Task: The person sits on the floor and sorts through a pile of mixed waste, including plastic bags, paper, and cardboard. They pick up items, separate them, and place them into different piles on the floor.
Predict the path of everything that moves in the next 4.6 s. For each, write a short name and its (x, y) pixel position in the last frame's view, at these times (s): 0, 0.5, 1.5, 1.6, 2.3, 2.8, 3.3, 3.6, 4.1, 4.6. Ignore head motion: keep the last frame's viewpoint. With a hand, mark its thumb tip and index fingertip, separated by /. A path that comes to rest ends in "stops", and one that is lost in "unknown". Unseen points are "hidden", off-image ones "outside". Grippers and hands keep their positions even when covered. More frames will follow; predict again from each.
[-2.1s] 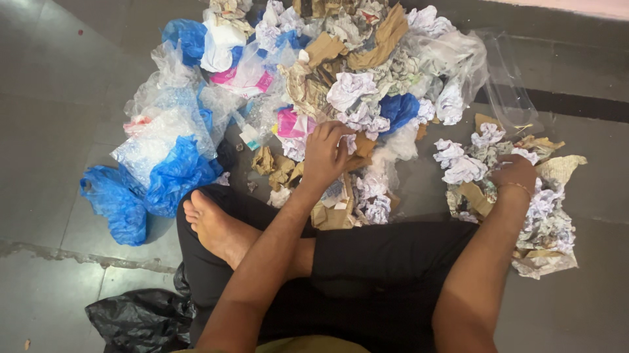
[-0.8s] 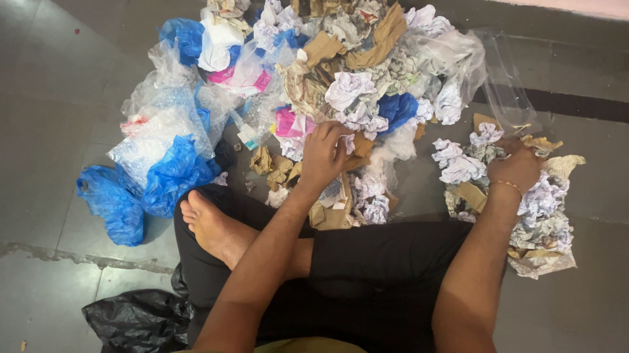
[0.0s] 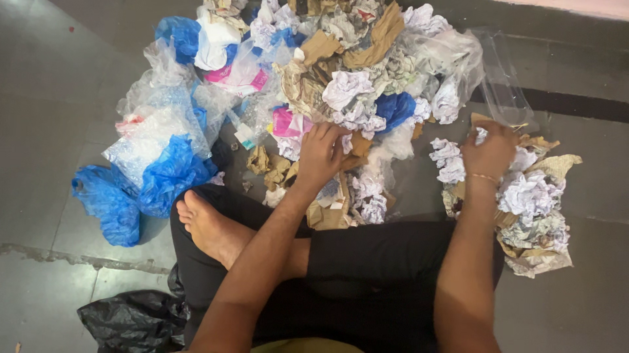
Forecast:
clear thin plastic bag: (461, 62) (459, 67) (404, 69) (379, 82) (370, 94) (397, 96) (407, 97) (386, 105) (354, 128) (376, 123)
crumpled white paper ball: (445, 102) (448, 96) (378, 112) (356, 127) (348, 150) (335, 143) (332, 141) (333, 141) hidden hidden
left hand: (339, 142)/(347, 132) (336, 146)/(346, 136) (339, 137)/(341, 127) (328, 132)/(337, 123) (360, 152)/(359, 142) (347, 138)/(344, 136) (341, 138)/(321, 118) (346, 142)/(323, 110) (363, 164)/(360, 140) (353, 155)/(351, 137)
right hand: (475, 133)/(479, 128) (433, 116)/(437, 104) (382, 125)/(383, 120) (365, 139)/(365, 135) (376, 125)/(378, 114) (417, 100)/(416, 103) (418, 106)/(433, 88) (400, 112)/(398, 92) (360, 156)/(354, 134) (399, 111)/(404, 98)

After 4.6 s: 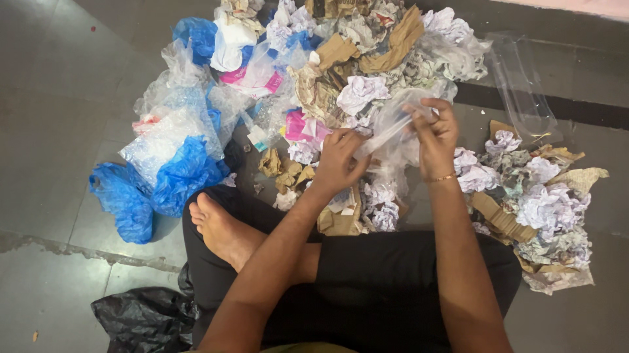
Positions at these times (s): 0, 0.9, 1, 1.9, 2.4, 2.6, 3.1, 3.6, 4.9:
clear thin plastic bag: (395, 127) (369, 128) (372, 128) (373, 158) (369, 150) (371, 146) (376, 150) (369, 148) (360, 137)
left hand: (368, 158)/(367, 140) (367, 158)/(365, 138) (376, 163)/(374, 139) (381, 166)/(384, 133) (368, 158)/(370, 132) (374, 155)/(372, 125) (380, 162)/(378, 127) (372, 149)/(374, 118) (355, 140)/(357, 125)
right hand: (417, 115)/(423, 102) (378, 132)/(369, 118) (386, 128)/(377, 118) (373, 146)/(368, 126) (376, 131)/(357, 130) (378, 125)/(359, 119) (380, 130)/(371, 118) (372, 132)/(350, 132) (364, 138)/(367, 137)

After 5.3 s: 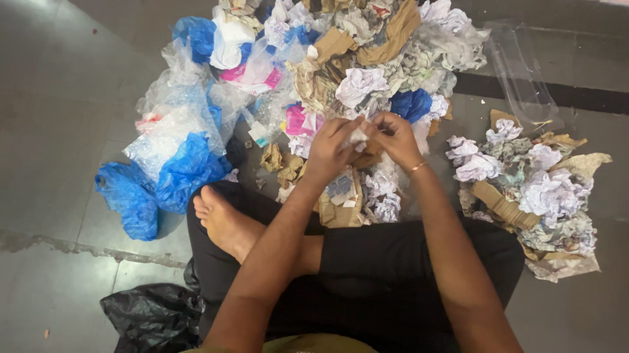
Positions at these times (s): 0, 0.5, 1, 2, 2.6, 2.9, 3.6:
clear thin plastic bag: (358, 134) (234, 95) (194, 128) (184, 138) stops
crumpled white paper ball: (337, 142) (337, 142) (337, 142) (337, 142) (345, 133) (345, 135) (358, 126)
left hand: (356, 145)/(361, 119) (210, 116)/(197, 89) (217, 145)/(195, 130) (174, 153)/(159, 135) (344, 139)/(333, 115) (345, 142)/(341, 126) (357, 136)/(355, 114)
right hand: (367, 128)/(373, 131) (389, 137)/(388, 136) (392, 147)/(391, 145) (387, 144)/(388, 142) (358, 145)/(359, 136) (358, 142)/(357, 134) (360, 136)/(366, 128)

